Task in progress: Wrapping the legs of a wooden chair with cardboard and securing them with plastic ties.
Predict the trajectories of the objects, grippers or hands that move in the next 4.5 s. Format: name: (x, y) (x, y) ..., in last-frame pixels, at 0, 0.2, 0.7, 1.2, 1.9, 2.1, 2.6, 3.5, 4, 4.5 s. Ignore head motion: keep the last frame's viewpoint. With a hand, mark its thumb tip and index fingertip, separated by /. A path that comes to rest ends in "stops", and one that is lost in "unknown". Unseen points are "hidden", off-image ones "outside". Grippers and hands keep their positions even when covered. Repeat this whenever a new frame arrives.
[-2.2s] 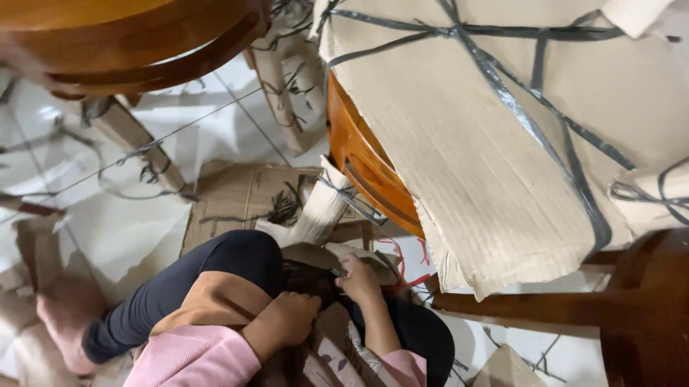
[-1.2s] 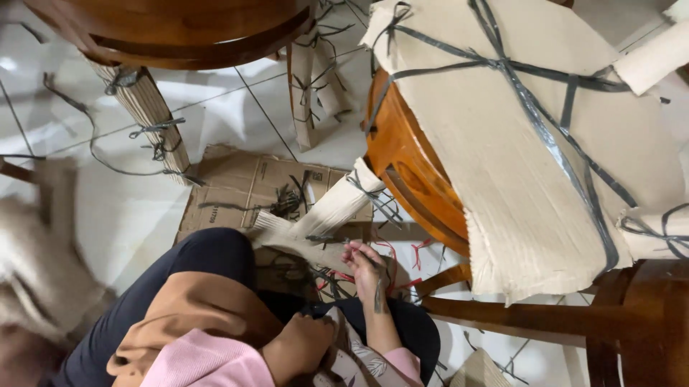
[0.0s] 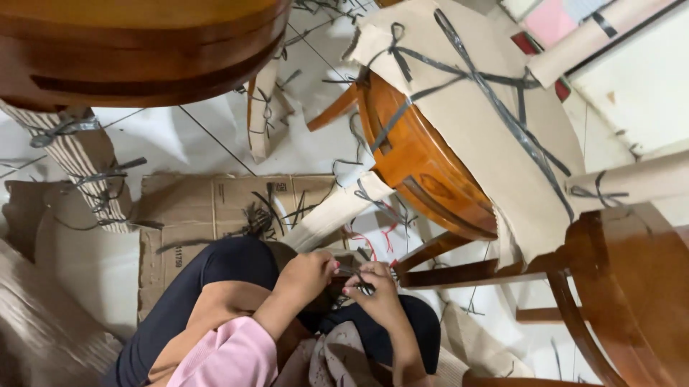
black plastic tie: (353, 276) (353, 259) (353, 223) (353, 207) (326, 193) (331, 189) (335, 200) (350, 214) (349, 219) (347, 221)
left hand: (334, 265)/(331, 271) (342, 254)/(340, 259) (313, 201)/(316, 206) (329, 194)/(334, 183) (297, 178)/(306, 175) (310, 176)/(319, 176) (354, 222)/(358, 228) (340, 210)/(339, 211) (341, 218)/(342, 211) (343, 226)/(351, 217)
right hand: (347, 289)/(350, 285) (360, 273)/(358, 260) (393, 247)/(388, 248) (363, 221)/(363, 218) (360, 216)/(358, 212) (359, 217)/(361, 214) (339, 229)/(344, 206) (359, 220)/(358, 211) (350, 236)/(349, 236) (344, 232)/(344, 223)

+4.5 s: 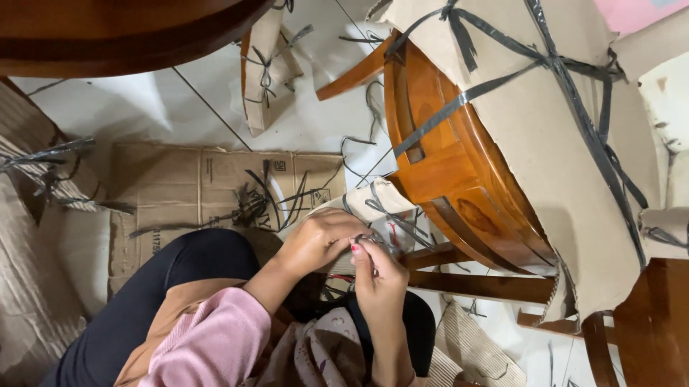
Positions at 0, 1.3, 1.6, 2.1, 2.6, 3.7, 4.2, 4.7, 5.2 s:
black plastic tie: (361, 238) (349, 216) (349, 221) (348, 226) (342, 222) (352, 219) (351, 214) (361, 228) (348, 222)
left hand: (355, 242)/(365, 232) (352, 236)/(352, 234) (341, 228)/(343, 235) (339, 219)/(348, 230) (324, 208)/(335, 228) (356, 222)/(350, 219) (359, 220)/(350, 222) (360, 233)/(354, 228) (360, 235)/(361, 235)
right hand: (355, 251)/(357, 241) (360, 234)/(353, 229) (357, 237)/(355, 232) (360, 254)/(351, 266) (366, 248)/(364, 261) (363, 232)/(361, 243) (362, 232)/(362, 243) (366, 251)/(366, 259) (350, 244)/(350, 238)

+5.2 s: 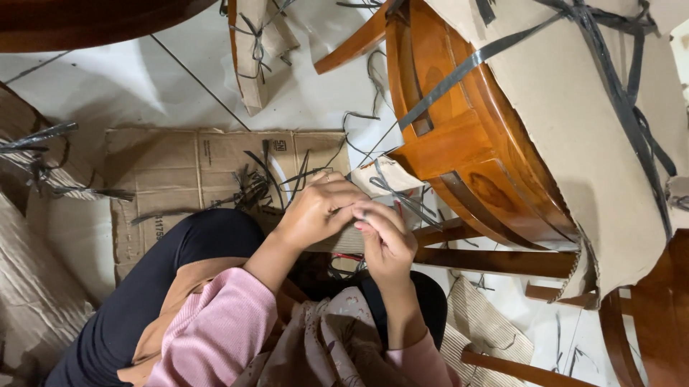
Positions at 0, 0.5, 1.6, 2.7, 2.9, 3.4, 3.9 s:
black plastic tie: (356, 196) (360, 189) (356, 187) (356, 197) (354, 197) (368, 184) (368, 184)
left hand: (368, 207)/(369, 207) (360, 194)/(354, 196) (353, 204)/(341, 191) (345, 199)/(322, 192) (341, 198)/(318, 191) (324, 217)/(314, 187) (347, 210)/(335, 180)
right hand: (358, 217)/(358, 211) (364, 206)/(361, 205) (366, 204)/(361, 202) (369, 206)/(374, 202) (373, 202)/(379, 198) (296, 220)/(312, 202) (315, 213)/(319, 205)

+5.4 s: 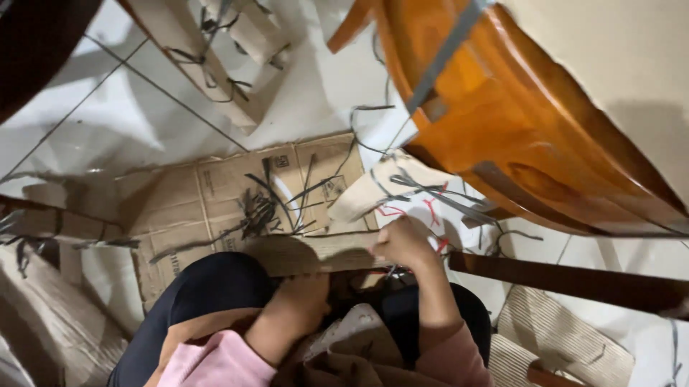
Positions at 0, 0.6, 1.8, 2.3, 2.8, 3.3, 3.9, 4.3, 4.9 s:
black plastic tie: hidden (296, 200) (341, 237) (376, 247) (369, 225) (371, 220) (379, 205) (355, 224) (350, 224)
left hand: (325, 307)/(319, 287) (331, 321)/(328, 315) (313, 269)/(302, 257) (340, 280)/(336, 258) (378, 268)/(373, 247) (361, 230)/(365, 236) (333, 209)/(330, 200) (330, 197)/(338, 189) (321, 181)/(330, 177)
right hand: (371, 249)/(378, 254) (305, 242)/(291, 220) (363, 247)/(365, 235) (413, 274)/(412, 263) (396, 241)/(397, 240) (371, 251)/(369, 242) (438, 211)/(439, 205) (396, 199)/(392, 192) (391, 201)/(386, 204)

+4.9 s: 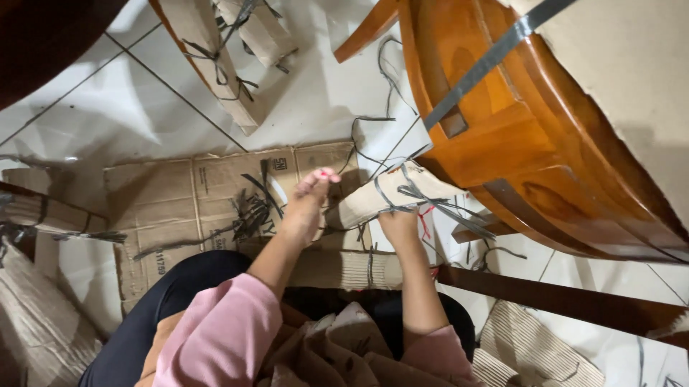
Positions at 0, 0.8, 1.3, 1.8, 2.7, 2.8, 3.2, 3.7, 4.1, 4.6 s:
black plastic tie: (350, 220) (374, 217) (370, 218) (357, 215) (350, 218) (349, 223) (356, 220) (355, 205) (358, 209) (365, 217)
left hand: (326, 176)/(335, 172) (362, 232)/(375, 223) (357, 231)/(362, 229) (353, 240)/(357, 238) (323, 207)/(336, 213) (324, 200)/(338, 210) (315, 188)/(327, 202) (335, 196)/(346, 207) (356, 211)/(354, 210) (363, 215)/(359, 205)
right hand: (390, 202)/(385, 204) (362, 242)/(358, 239) (370, 232)/(367, 228) (362, 222)/(365, 215) (350, 239)/(345, 245) (344, 250)/(337, 257) (382, 213)/(378, 220) (381, 197)/(376, 207) (372, 212)/(374, 212) (373, 228)/(368, 225)

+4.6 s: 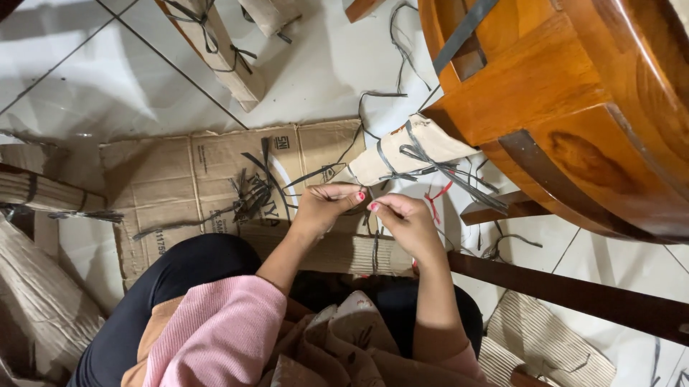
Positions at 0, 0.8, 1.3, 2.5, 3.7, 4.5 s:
left hand: (365, 196)/(361, 186) (364, 199)/(359, 189) (363, 202)/(361, 191) (362, 204)/(359, 199) (344, 189)/(347, 186) (330, 197)/(330, 188)
right hand: (376, 209)/(370, 206) (382, 201)/(386, 184) (364, 201)/(370, 201) (364, 200)/(368, 192) (371, 201)/(366, 198) (379, 202)/(381, 189)

